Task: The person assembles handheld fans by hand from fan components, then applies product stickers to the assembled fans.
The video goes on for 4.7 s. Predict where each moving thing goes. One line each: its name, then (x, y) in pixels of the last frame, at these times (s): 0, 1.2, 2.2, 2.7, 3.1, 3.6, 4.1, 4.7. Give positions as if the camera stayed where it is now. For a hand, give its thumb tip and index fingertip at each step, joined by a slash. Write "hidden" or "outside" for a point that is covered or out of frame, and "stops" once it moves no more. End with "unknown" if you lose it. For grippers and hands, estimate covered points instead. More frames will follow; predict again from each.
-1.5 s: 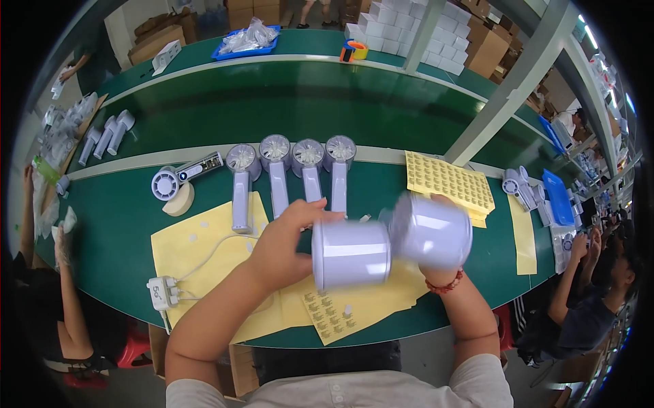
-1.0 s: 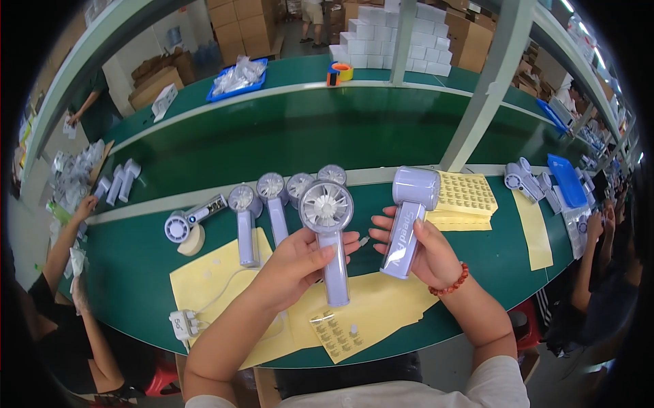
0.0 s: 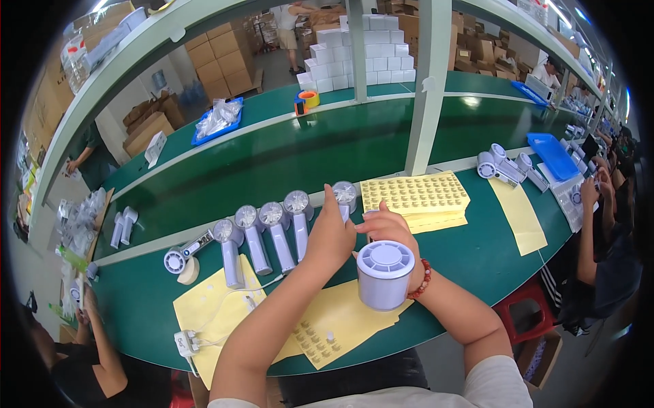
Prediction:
lavender handheld fan: (344, 201) (341, 216) stops
lavender handheld fan: (385, 273) (343, 331) (323, 311) (189, 300) (205, 295) (201, 289) (201, 296) (201, 296)
lavender handheld fan: hidden hidden hidden hidden (499, 158) (507, 161) (316, 278) (290, 304)
lavender handheld fan: hidden hidden hidden hidden (494, 170) (502, 175) (360, 279) (352, 271)
left hand: (347, 220)/(325, 194) (370, 359)/(335, 307) (313, 335)/(290, 304) (198, 318)/(188, 314) (216, 310)/(202, 311) (220, 301)/(203, 289) (336, 296)/(339, 277) (302, 322)/(306, 301)
right hand: (361, 258)/(369, 237) (356, 347)/(354, 317) (359, 314)/(369, 260) (496, 187)/(503, 169) (504, 182)/(510, 167) (504, 192)/(511, 177) (377, 308)/(351, 285) (353, 290)/(335, 277)

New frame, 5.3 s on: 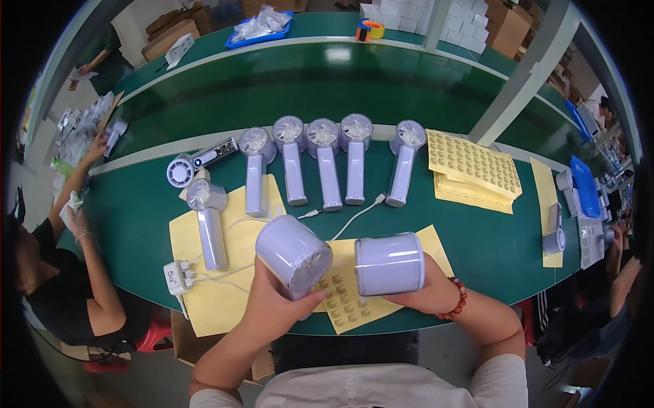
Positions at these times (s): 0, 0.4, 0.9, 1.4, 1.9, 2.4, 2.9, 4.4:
lavender handheld fan: (292, 259) (322, 270) (349, 303) (342, 320) (317, 345) (302, 273) (274, 233) (273, 240)
lavender handheld fan: (389, 265) (378, 266) (419, 295) (412, 322) (412, 339) (379, 275) (377, 311) (332, 320)
left hand: (324, 295)/(287, 241) (337, 288)/(324, 254) (345, 314)/(346, 272) (331, 345)/(352, 355) (323, 324)/(322, 307) (285, 285)/(318, 267) (271, 254)/(263, 233) (335, 332)/(303, 292)
right hand: (383, 299)/(368, 252) (374, 295)/(361, 258) (390, 304)/(379, 267) (407, 335)/(395, 347) (397, 327)/(402, 288) (396, 281)/(358, 277) (370, 323)/(371, 283) (326, 342)/(318, 304)

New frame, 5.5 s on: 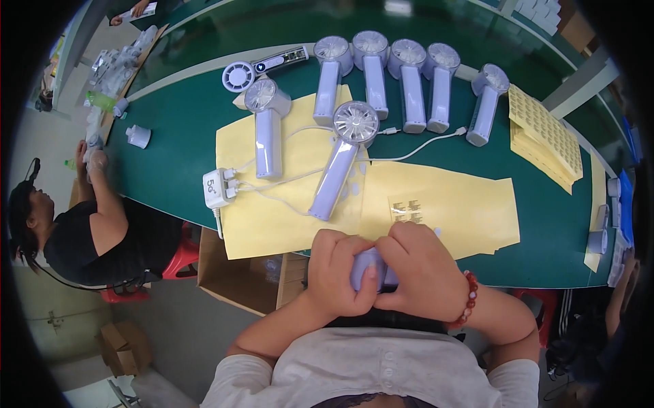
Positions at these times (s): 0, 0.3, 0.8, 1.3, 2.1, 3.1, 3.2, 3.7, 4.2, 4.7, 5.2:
lavender handheld fan: (344, 153) (344, 153) (330, 154) (307, 160) stops
lavender handheld fan: (372, 269) (389, 252) (406, 169) (352, 160) stops
lavender handheld fan: (598, 234) (598, 234) (598, 234) (598, 234) (514, 253) (485, 193) (466, 178) (406, 179) (419, 186) (404, 221) (371, 259)
lavender handheld fan: hidden hidden hidden (622, 199) (622, 199) (622, 199) (622, 199) (611, 193) (626, 201) (508, 246) (495, 299)
left hand: (371, 267)/(366, 242) (375, 252)/(367, 208) (328, 197)/(307, 183) (291, 198)/(275, 181) (489, 261)/(539, 235) (408, 229)/(437, 208) (416, 233)/(440, 206) (441, 218)/(406, 165) (434, 208)/(435, 175) (419, 239)/(417, 209) (388, 280)/(408, 230)
right hand: (381, 290)/(382, 255) (414, 279)/(413, 234) (396, 211)/(408, 176) (476, 168)/(483, 144) (564, 253)/(558, 219) (597, 204)/(613, 201) (598, 201)/(612, 197) (602, 202)/(613, 197) (615, 203)/(612, 201) (482, 242)/(458, 221) (446, 288)/(445, 228)

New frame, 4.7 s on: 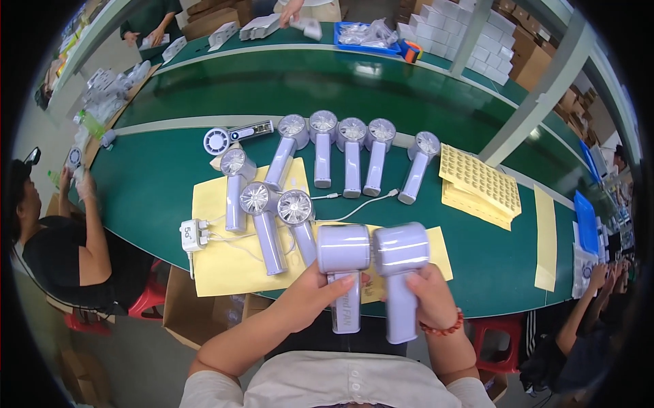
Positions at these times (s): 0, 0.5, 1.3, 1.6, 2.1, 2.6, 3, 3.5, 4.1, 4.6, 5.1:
lavender handheld fan: (344, 268) (314, 297) (327, 287) (325, 295) (339, 231) (362, 231) (356, 224) (361, 230) (361, 230) (361, 230) (367, 230)
lavender handheld fan: (401, 271) (389, 306) (404, 309) (406, 308) (431, 225) (446, 246) (417, 287) (435, 295) (453, 301) (450, 241) (452, 229)
left hand: (353, 281)/(355, 258) (328, 312)/(341, 272) (317, 304)/(334, 334) (314, 309)/(322, 321) (337, 237)/(368, 224) (365, 252)/(323, 174) (356, 257)/(341, 188) (401, 335)/(421, 280) (430, 340)/(449, 297) (412, 285)/(401, 230) (357, 257)/(341, 244)
right hand: (408, 280)/(390, 266) (375, 316)/(367, 268) (394, 293)/(373, 320) (389, 299)/(384, 304) (439, 214)/(393, 209) (404, 269)/(415, 233) (400, 283)/(416, 255) (427, 336)/(451, 278) (450, 348)/(462, 303) (439, 275)/(458, 245) (450, 250)/(462, 235)

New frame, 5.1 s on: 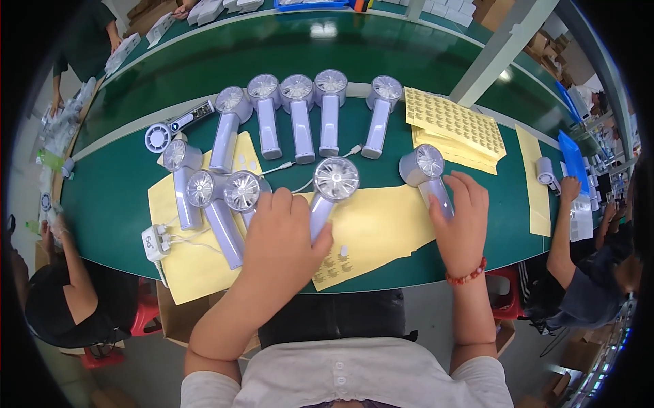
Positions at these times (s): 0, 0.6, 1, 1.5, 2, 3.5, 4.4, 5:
lavender handheld fan: (327, 199) (300, 198) (282, 194) (264, 192) (266, 197) (290, 208) (248, 208) (143, 176)
small yellow sticker sheet: (332, 263) (338, 268) (337, 270) (332, 272) (332, 272) (320, 269) stops
left hand: (324, 230)/(303, 219) (304, 229)/(314, 198) (293, 201)/(309, 193) (287, 207)/(299, 189) (279, 208)/(300, 192) (319, 215)/(308, 191) (286, 215)/(283, 196) (157, 181)/(145, 188)
right hand: (432, 204)/(443, 185) (348, 253)/(352, 245) (356, 259)/(360, 253) (354, 258)/(354, 252) (349, 263)/(351, 255) (332, 279)/(339, 267) (351, 275)/(359, 272) (366, 253)/(373, 248)

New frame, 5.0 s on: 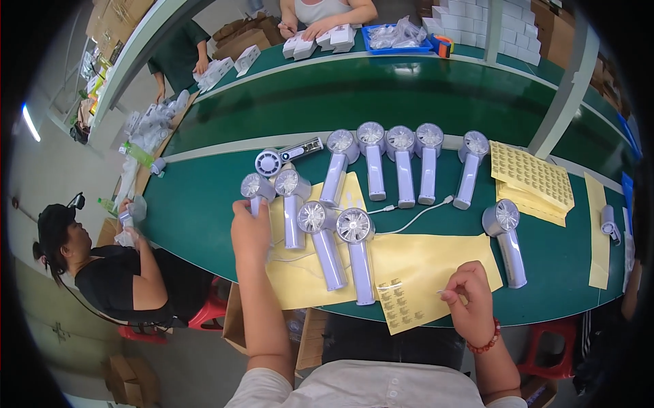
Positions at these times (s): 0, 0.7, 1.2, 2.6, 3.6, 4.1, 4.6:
lavender handheld fan: (292, 203) (292, 203) (293, 202) (353, 252) (382, 251) (396, 252) (392, 253)
lavender handheld fan: (256, 195) (264, 198) (271, 211) stops
small yellow sticker sheet: (403, 303) (403, 303) (403, 303) (408, 294) (406, 319) stops
left hand: (262, 200)/(247, 204) (289, 200)/(277, 208) (291, 204)/(277, 208) (335, 269)/(370, 257) (390, 261)/(386, 239) (408, 261)/(395, 232) (403, 260)/(395, 238)
right hand: (445, 292)/(451, 287) (442, 298)/(449, 292) (444, 299)/(451, 294) (432, 305)/(433, 298) (431, 318)/(435, 309) (409, 312)/(414, 302) (406, 310)/(412, 302)

